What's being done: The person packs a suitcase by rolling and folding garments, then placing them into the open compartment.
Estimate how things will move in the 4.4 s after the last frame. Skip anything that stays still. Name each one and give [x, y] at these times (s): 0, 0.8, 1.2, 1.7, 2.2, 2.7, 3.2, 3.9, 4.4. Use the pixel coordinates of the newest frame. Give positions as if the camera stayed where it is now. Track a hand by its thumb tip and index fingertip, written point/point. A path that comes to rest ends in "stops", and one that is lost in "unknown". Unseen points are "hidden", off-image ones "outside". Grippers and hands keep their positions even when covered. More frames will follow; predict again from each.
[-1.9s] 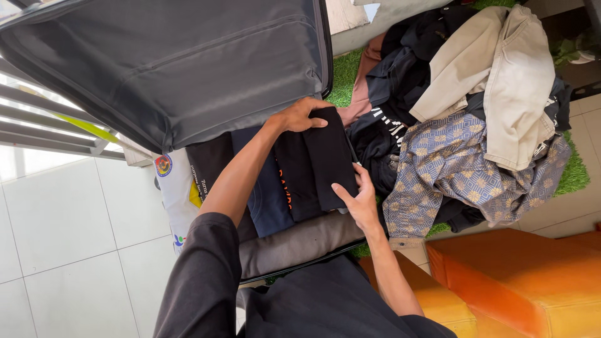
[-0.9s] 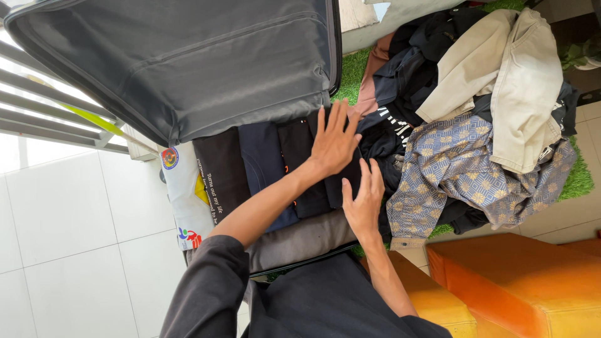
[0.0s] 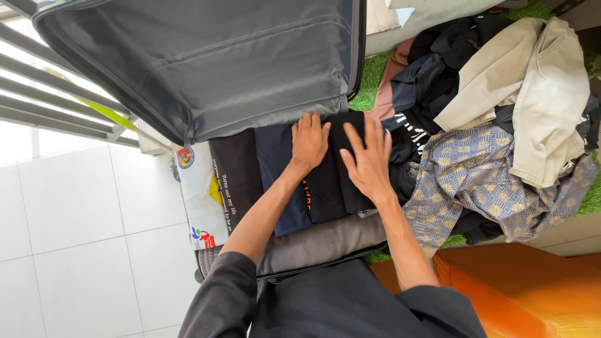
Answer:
left hand: [328, 126]/[322, 114] [321, 125]/[319, 117] [343, 214]/[334, 177] [330, 209]/[339, 202] [349, 219]/[341, 188] [344, 135]/[339, 111] [372, 134]/[361, 115] [367, 132]/[358, 113] [386, 154]/[371, 131]
right hand: [343, 151]/[350, 125] [331, 157]/[328, 138] [333, 159]/[328, 144] [334, 162]/[330, 146] [336, 157]/[334, 138] [332, 167]/[348, 139] [339, 182]/[364, 157] [334, 185]/[373, 157] [338, 194]/[363, 164]

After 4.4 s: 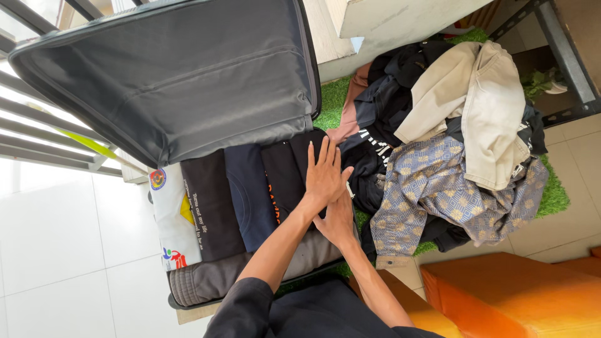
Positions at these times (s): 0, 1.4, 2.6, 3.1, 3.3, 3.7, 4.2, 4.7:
beige shorts: [471, 105] [471, 105] [471, 105] [471, 105] [474, 94] [466, 93] [468, 125] [441, 155]
left hand: [351, 168]/[336, 148] [335, 188]/[326, 156] [329, 174]/[316, 148] [330, 174]/[311, 148] [331, 175]/[311, 150] [329, 175]/[311, 151] [358, 174]/[350, 154] [424, 162]/[412, 156]
right hand: [310, 210]/[330, 179] [317, 223]/[338, 198] [413, 144]/[435, 121] [456, 116]/[463, 100] [467, 111]/[468, 103] [486, 127]/[486, 119] [460, 166]/[451, 159] [401, 211]/[393, 213]

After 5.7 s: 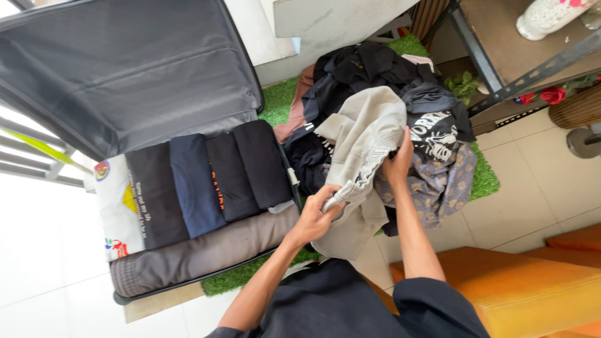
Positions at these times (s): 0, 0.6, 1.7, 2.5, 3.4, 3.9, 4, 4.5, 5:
beige shorts: [360, 160] [325, 192] [236, 325] [223, 307] [189, 308] [184, 282] [179, 279] [168, 254] [186, 228]
left hand: [343, 202]/[342, 191] [275, 217]/[280, 209] [225, 301]/[175, 279] [146, 322]/[142, 306] [87, 330]/[92, 315] [66, 307]/[65, 289] [60, 301]/[59, 282] [43, 262]/[45, 245] [85, 212]/[87, 204]
right hand: [385, 151]/[408, 126] [392, 147]/[400, 142] [203, 293]/[185, 295] [292, 269]/[290, 252] [310, 241]/[308, 229] [302, 190]/[308, 184] [294, 184]/[303, 179] [272, 152]/[281, 149] [261, 131]/[267, 128]

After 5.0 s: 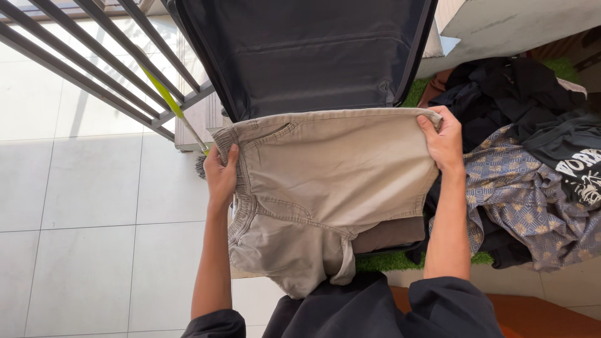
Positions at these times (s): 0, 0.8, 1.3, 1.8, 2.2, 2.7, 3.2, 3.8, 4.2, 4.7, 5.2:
beige shorts: [319, 188] [315, 190] [313, 191] [310, 197] [312, 190] [313, 183] [313, 182] [313, 192] [313, 198] [313, 199] [315, 187]
left hand: [236, 146]/[235, 139] [246, 161]/[242, 162] [258, 182]/[237, 182] [248, 201]/[233, 196] [248, 232]/[225, 221] [243, 244]/[227, 238] [244, 243]/[245, 239] [219, 254]/[224, 241] [215, 242]/[224, 232] [195, 243]/[206, 233] [207, 216]/[214, 208]
right hand: [418, 116]/[421, 115] [404, 134]/[409, 131] [406, 151]/[416, 148] [402, 178]/[420, 169] [404, 198]/[420, 185] [407, 188]/[419, 180] [407, 186]/[417, 179] [405, 185]/[420, 182] [341, 227]/[351, 229] [357, 222]/[351, 218] [365, 180]/[359, 178]

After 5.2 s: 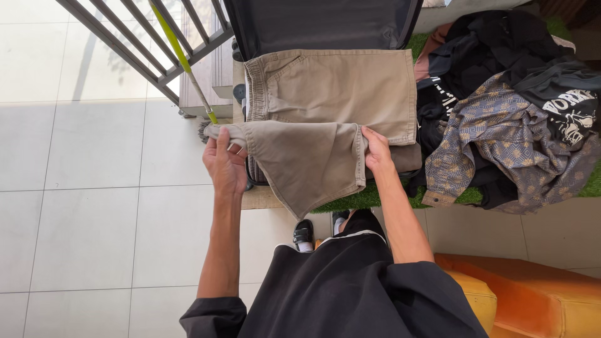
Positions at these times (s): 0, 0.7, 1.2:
beige shorts: [319, 122] [322, 112] [323, 108]
left hand: [221, 131]/[226, 127] [257, 89]/[258, 86] [242, 115]/[240, 111]
right hand: [365, 126]/[360, 125] [284, 179]/[303, 165] [370, 155]/[364, 143]

